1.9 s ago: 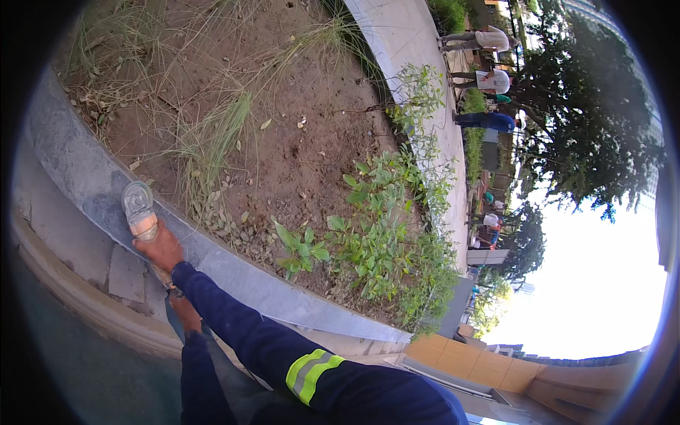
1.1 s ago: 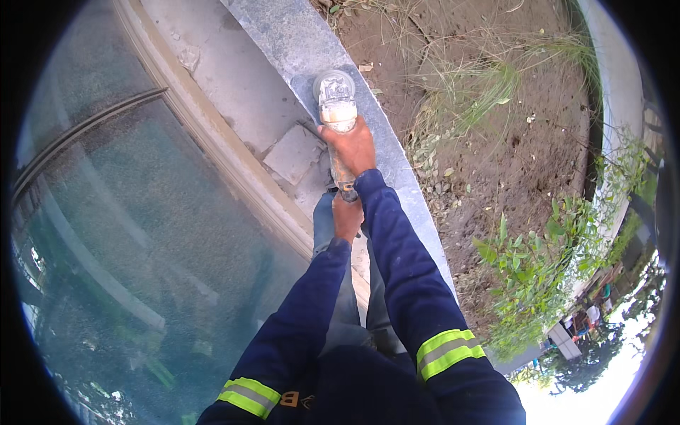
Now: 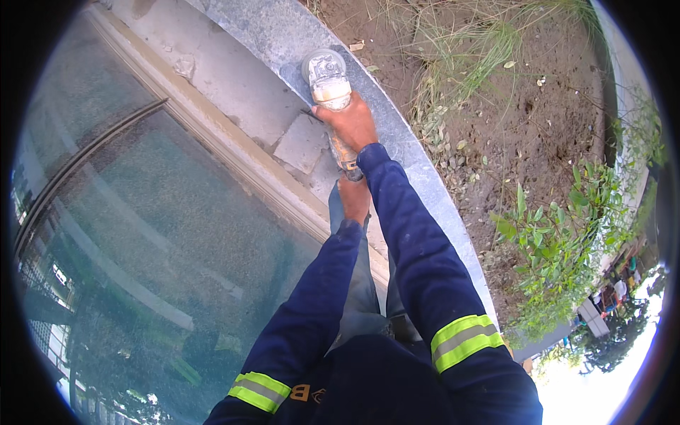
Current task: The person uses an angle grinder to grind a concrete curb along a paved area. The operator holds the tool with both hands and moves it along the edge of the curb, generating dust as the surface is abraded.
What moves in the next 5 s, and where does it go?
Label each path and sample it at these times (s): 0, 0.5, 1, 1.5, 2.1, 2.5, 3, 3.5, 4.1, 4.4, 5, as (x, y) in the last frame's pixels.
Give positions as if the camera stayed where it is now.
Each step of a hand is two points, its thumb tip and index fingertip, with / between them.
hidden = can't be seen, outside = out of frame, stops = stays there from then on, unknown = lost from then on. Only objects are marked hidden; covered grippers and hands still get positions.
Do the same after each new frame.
dusty orange angle grinder: (335, 104) (337, 101) (338, 100) (345, 102) (344, 110) (346, 105) (344, 103) (345, 103) (343, 107) (340, 119) (341, 117)
right hand: (315, 111)/(340, 100) (318, 106)/(341, 94) (318, 105)/(341, 94) (325, 107)/(347, 96) (325, 113)/(346, 102) (327, 111)/(348, 100) (324, 110)/(346, 98) (326, 110)/(347, 98) (323, 114)/(342, 102) (320, 124)/(341, 111) (320, 123)/(342, 110)

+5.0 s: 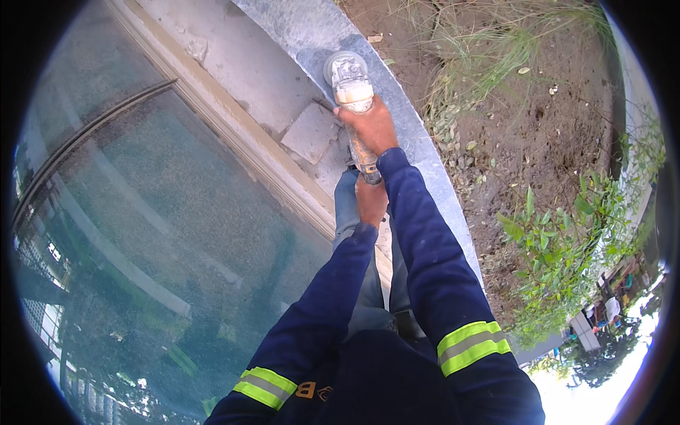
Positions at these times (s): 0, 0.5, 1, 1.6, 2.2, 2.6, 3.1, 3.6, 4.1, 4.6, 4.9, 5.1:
dusty orange angle grinder: (356, 107) (352, 116) (350, 116) (381, 103) (381, 102) (382, 95) (387, 105) (374, 114) (367, 112) (361, 114) (376, 106) (364, 107)
right hand: (335, 111)/(357, 100) (332, 118)/(356, 109) (331, 122)/(352, 108) (360, 103)/(382, 97) (360, 101)/(384, 96) (359, 94)/(384, 89) (364, 103)/(389, 99) (351, 112)/(380, 107) (343, 112)/(373, 106) (336, 116)/(366, 108) (348, 106)/(376, 100) (338, 112)/(362, 101)

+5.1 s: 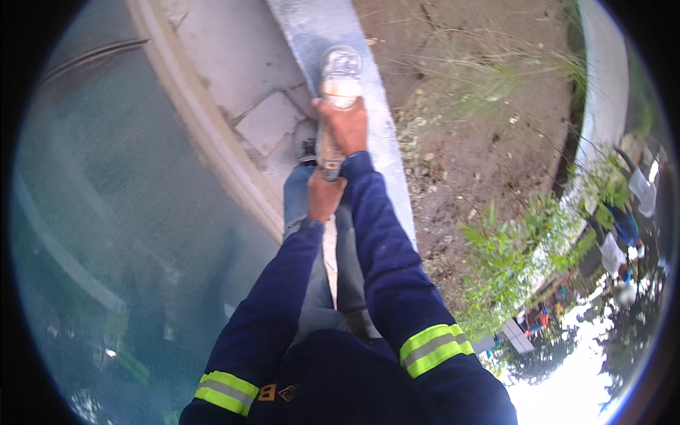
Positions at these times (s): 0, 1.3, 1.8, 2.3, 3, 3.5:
dusty orange angle grinder: (338, 104) (356, 113) (350, 106) (346, 94) (342, 104) (346, 91)
left hand: (340, 182)/(333, 176) (360, 177)/(353, 169) (360, 170)/(352, 165) (359, 162)/(353, 155) (359, 169)/(352, 164) (363, 158)/(355, 157)
right hand: (316, 103)/(338, 98) (337, 121)/(357, 115) (330, 113)/(352, 106) (327, 105)/(350, 95) (322, 114)/(346, 106) (326, 100)/(352, 92)

